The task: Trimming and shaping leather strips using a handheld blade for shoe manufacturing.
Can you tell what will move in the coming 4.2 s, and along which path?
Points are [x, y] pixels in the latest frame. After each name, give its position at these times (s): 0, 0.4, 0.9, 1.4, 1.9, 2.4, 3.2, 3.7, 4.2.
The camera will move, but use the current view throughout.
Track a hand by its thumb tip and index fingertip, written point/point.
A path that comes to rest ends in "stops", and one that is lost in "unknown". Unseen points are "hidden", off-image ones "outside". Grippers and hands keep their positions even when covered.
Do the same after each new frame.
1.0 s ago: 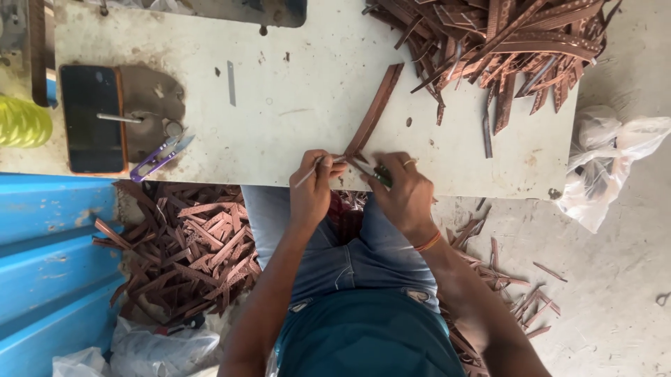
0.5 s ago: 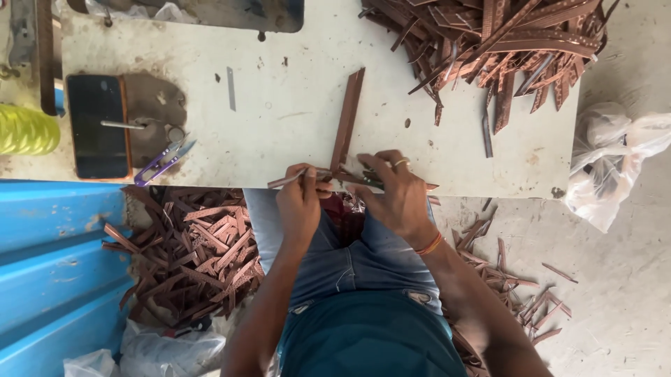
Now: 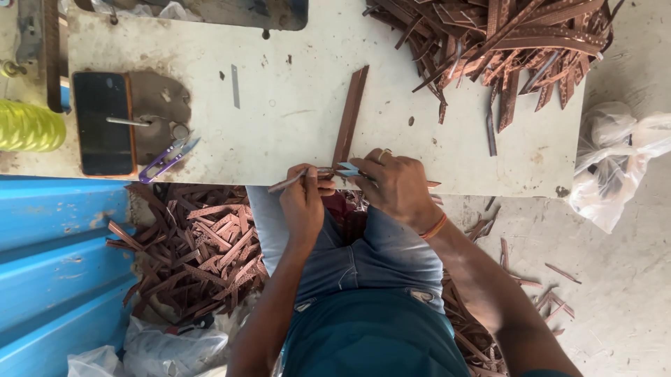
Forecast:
dark-handled thread snips: [359, 173] [357, 173] [380, 180] [460, 88] [517, 55] [535, 53] [425, 143] [394, 156] [377, 154]
V-shaped brown leather strap: [348, 128] [349, 126] [366, 132] [170, 283] hidden hidden hidden hidden hidden
thin leather offcut: [291, 181] [289, 184] [249, 214] hidden hidden hidden hidden hidden hidden
V-shaped brown leather strap: hidden hidden hidden hidden hidden hidden [419, 70] [358, 104] [347, 111]
thin leather offcut: hidden hidden hidden hidden hidden hidden [415, 104] [386, 126] [376, 135]
left hand: [313, 170]/[319, 169] [309, 172]/[317, 170] [275, 202]/[286, 205] [337, 182]/[338, 176] [361, 203]/[362, 200] [360, 202]/[361, 200] [360, 204]/[362, 200] [352, 160]/[346, 146] [339, 177]/[342, 157]
right hand: [351, 180]/[353, 164] [352, 175]/[354, 168] [368, 184]/[379, 167] [464, 104]/[472, 81] [530, 53]/[540, 24] [548, 47]/[558, 26] [422, 140]/[423, 129] [384, 157]/[390, 143] [363, 152]/[374, 145]

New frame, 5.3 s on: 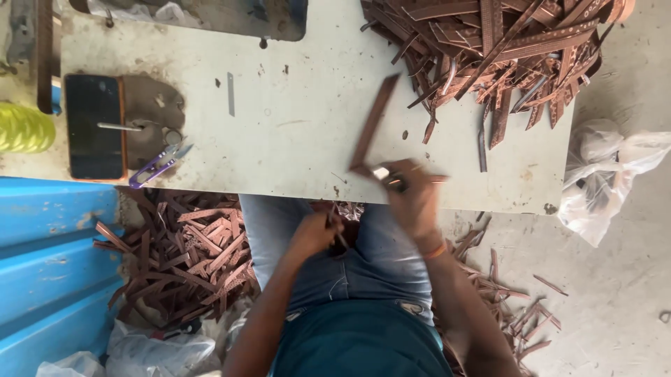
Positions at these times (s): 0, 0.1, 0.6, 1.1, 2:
dark-handled thread snips: [388, 177] [340, 207] [527, 55] [385, 175] [388, 140]
V-shaped brown leather strap: [370, 131] [314, 160] hidden hidden hidden
left hand: [344, 225]/[339, 227] [344, 212]/[336, 216] [341, 194]/[337, 183] [360, 212]/[357, 211] [371, 176]/[366, 157]
right hand: [381, 182]/[382, 170] [345, 216]/[339, 196] [521, 62]/[529, 33] [380, 174]/[386, 152] [384, 147]/[394, 134]

